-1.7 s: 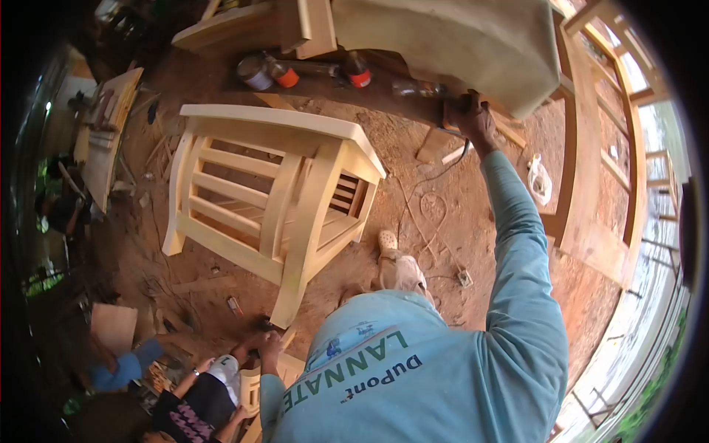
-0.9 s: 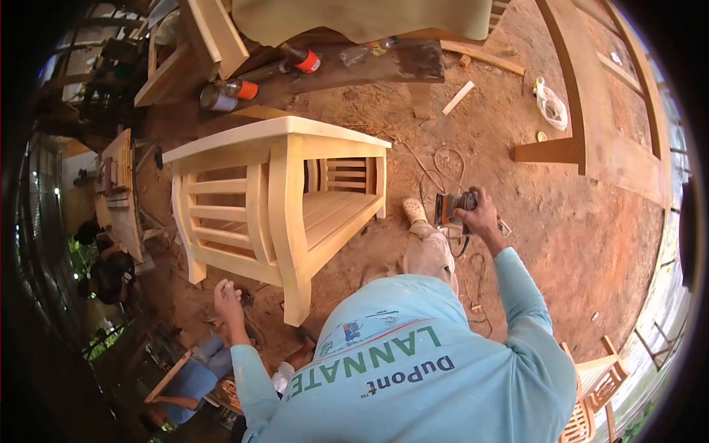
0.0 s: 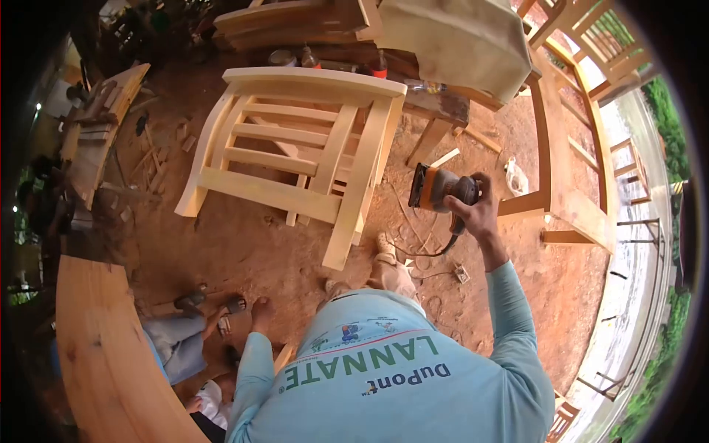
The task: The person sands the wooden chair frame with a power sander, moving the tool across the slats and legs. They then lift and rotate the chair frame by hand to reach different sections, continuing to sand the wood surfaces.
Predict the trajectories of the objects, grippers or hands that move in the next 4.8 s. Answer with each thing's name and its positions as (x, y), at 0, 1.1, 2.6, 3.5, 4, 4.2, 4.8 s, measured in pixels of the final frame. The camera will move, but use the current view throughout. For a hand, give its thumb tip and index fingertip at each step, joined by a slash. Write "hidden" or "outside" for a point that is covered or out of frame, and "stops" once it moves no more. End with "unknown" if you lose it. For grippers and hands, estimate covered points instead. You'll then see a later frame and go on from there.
orange and black power sander: (442, 189) (449, 154) (268, 221) (233, 209) (226, 214) stops
left hand: (270, 298)/(271, 301) (263, 283)/(266, 284) (240, 288)/(243, 291) (247, 297)/(251, 302) (242, 288)/(245, 293) stops
right hand: (447, 200)/(469, 179) (450, 165)/(470, 131) (289, 227)/(256, 191) (249, 210)/(220, 183) (243, 216)/(214, 188) stops

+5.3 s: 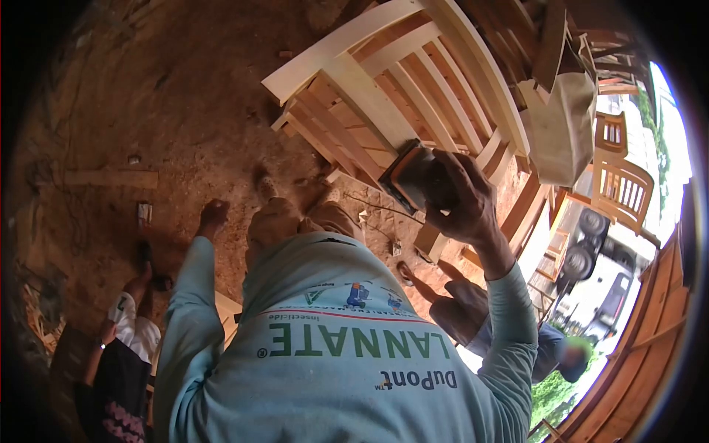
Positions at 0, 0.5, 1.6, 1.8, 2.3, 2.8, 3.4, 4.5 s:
orange and black power sander: (419, 178) (418, 171) (381, 126) (369, 109) (413, 170) (469, 230) (491, 257) (485, 258)
left hand: (228, 202)/(225, 207) (229, 201)/(227, 205) (230, 207)/(228, 211) (230, 208)/(228, 214) (230, 203)/(228, 206) (347, 172)/(351, 160) (389, 154)/(414, 143) (393, 152)/(410, 136)
right hand: (437, 198)/(438, 148) (436, 193)/(438, 142) (400, 139)/(397, 81) (385, 121)/(383, 60) (429, 185)/(437, 134) (474, 244)/(498, 210) (494, 272)/(521, 248) (485, 273)/(510, 248)

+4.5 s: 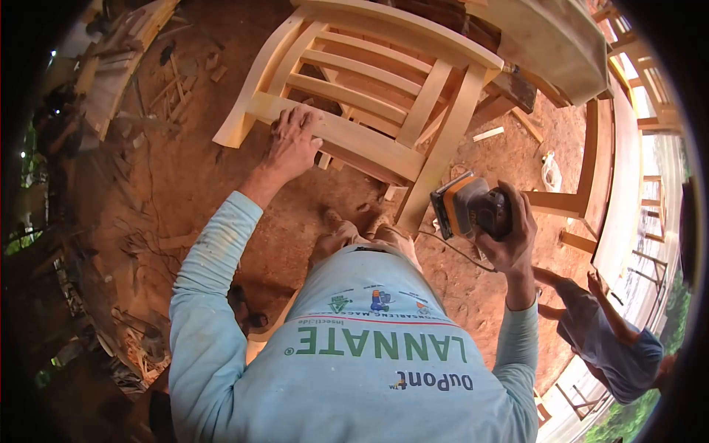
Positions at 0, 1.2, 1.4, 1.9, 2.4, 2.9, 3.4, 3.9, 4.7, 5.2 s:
orange and black power sander: (470, 207) (480, 219) (481, 220) (482, 222) (484, 221) (483, 213) (451, 244) (408, 238) (446, 142) (479, 80)
left hand: (317, 139)/(320, 120) (283, 138)/(329, 130) (288, 135)/(329, 131) (292, 130)/(329, 125) (296, 129)/(324, 128) (247, 135)/(248, 135) (236, 57)/(234, 54) (299, 24)/(287, 10) (298, 28)/(291, 20) (297, 27)/(290, 22)
right hand: (484, 229)/(502, 181) (490, 236)/(512, 195) (490, 235)/(514, 196) (492, 238)/(515, 199) (494, 239)/(517, 199) (490, 230)/(518, 192) (457, 260)/(491, 222) (414, 247)/(452, 211) (450, 147)/(491, 121) (480, 62)/(506, 57)

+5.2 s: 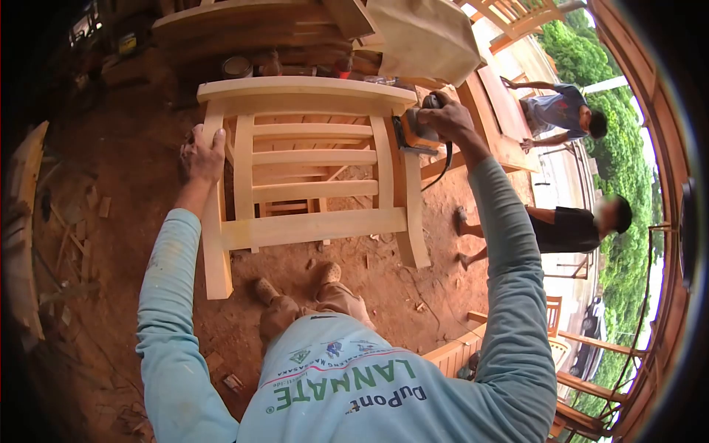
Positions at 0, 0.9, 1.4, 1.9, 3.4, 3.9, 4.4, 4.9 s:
orange and black power sander: (420, 128) (416, 121) (418, 119) (413, 111) (421, 134) (415, 118) (422, 131) (418, 121)
right hand: (422, 116)/(431, 97) (418, 109)/(423, 93) (419, 109)/(429, 87) (412, 100)/(421, 82) (422, 121)/(427, 102) (414, 105)/(421, 88) (422, 120)/(427, 101) (418, 107)/(426, 88)

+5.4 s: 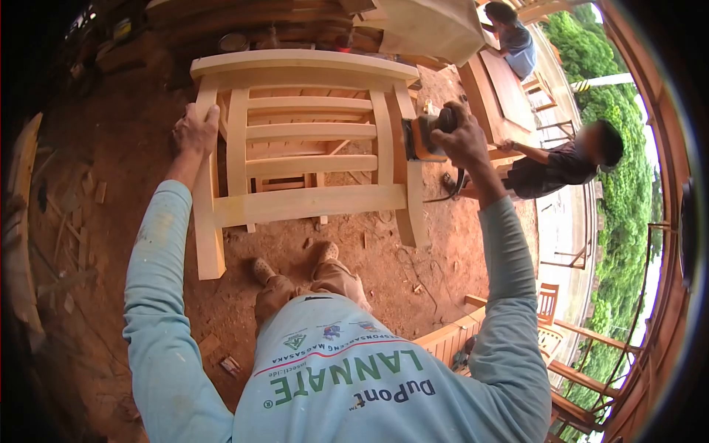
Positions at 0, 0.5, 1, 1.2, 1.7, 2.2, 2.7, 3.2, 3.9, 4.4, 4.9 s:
orange and black power sander: (428, 136) (427, 171) (428, 117) (426, 101) (421, 91) (421, 89) (420, 90) (427, 116) (427, 180) (428, 144) (427, 211)
right hand: (434, 132)/(447, 104) (435, 175)/(449, 141) (431, 105)/(439, 85) (424, 90)/(432, 73) (417, 76)/(434, 59) (415, 73)/(431, 56) (416, 76)/(430, 59) (429, 106)/(439, 84) (435, 184)/(449, 149) (433, 146)/(450, 115) (435, 212)/(447, 174)

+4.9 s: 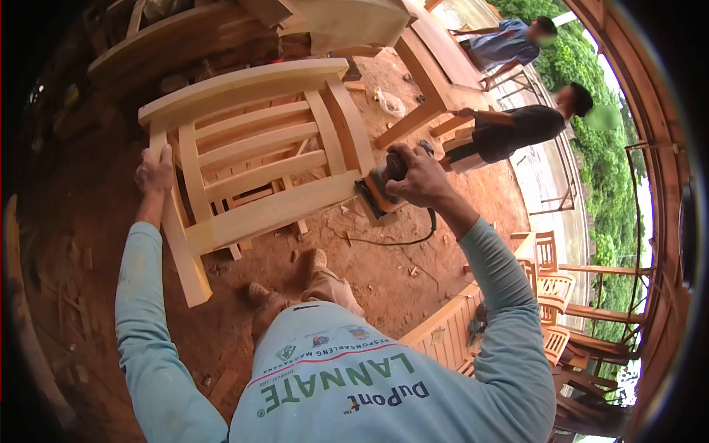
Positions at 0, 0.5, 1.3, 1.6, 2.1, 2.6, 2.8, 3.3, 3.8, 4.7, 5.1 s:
orange and black power sander: (383, 187) (405, 213) (416, 224) (409, 219) (409, 218) (401, 213) (404, 217) (409, 225) (407, 225) (402, 216) (394, 210)
right hand: (390, 186)/(393, 147) (412, 209)/(411, 170) (428, 220)/(422, 184) (418, 212)/(412, 177) (417, 210)/(413, 175) (411, 209)/(406, 174) (413, 211)/(408, 176) (417, 216)/(411, 180) (415, 217)/(409, 182) (408, 206)/(404, 173) (402, 203)/(397, 168)

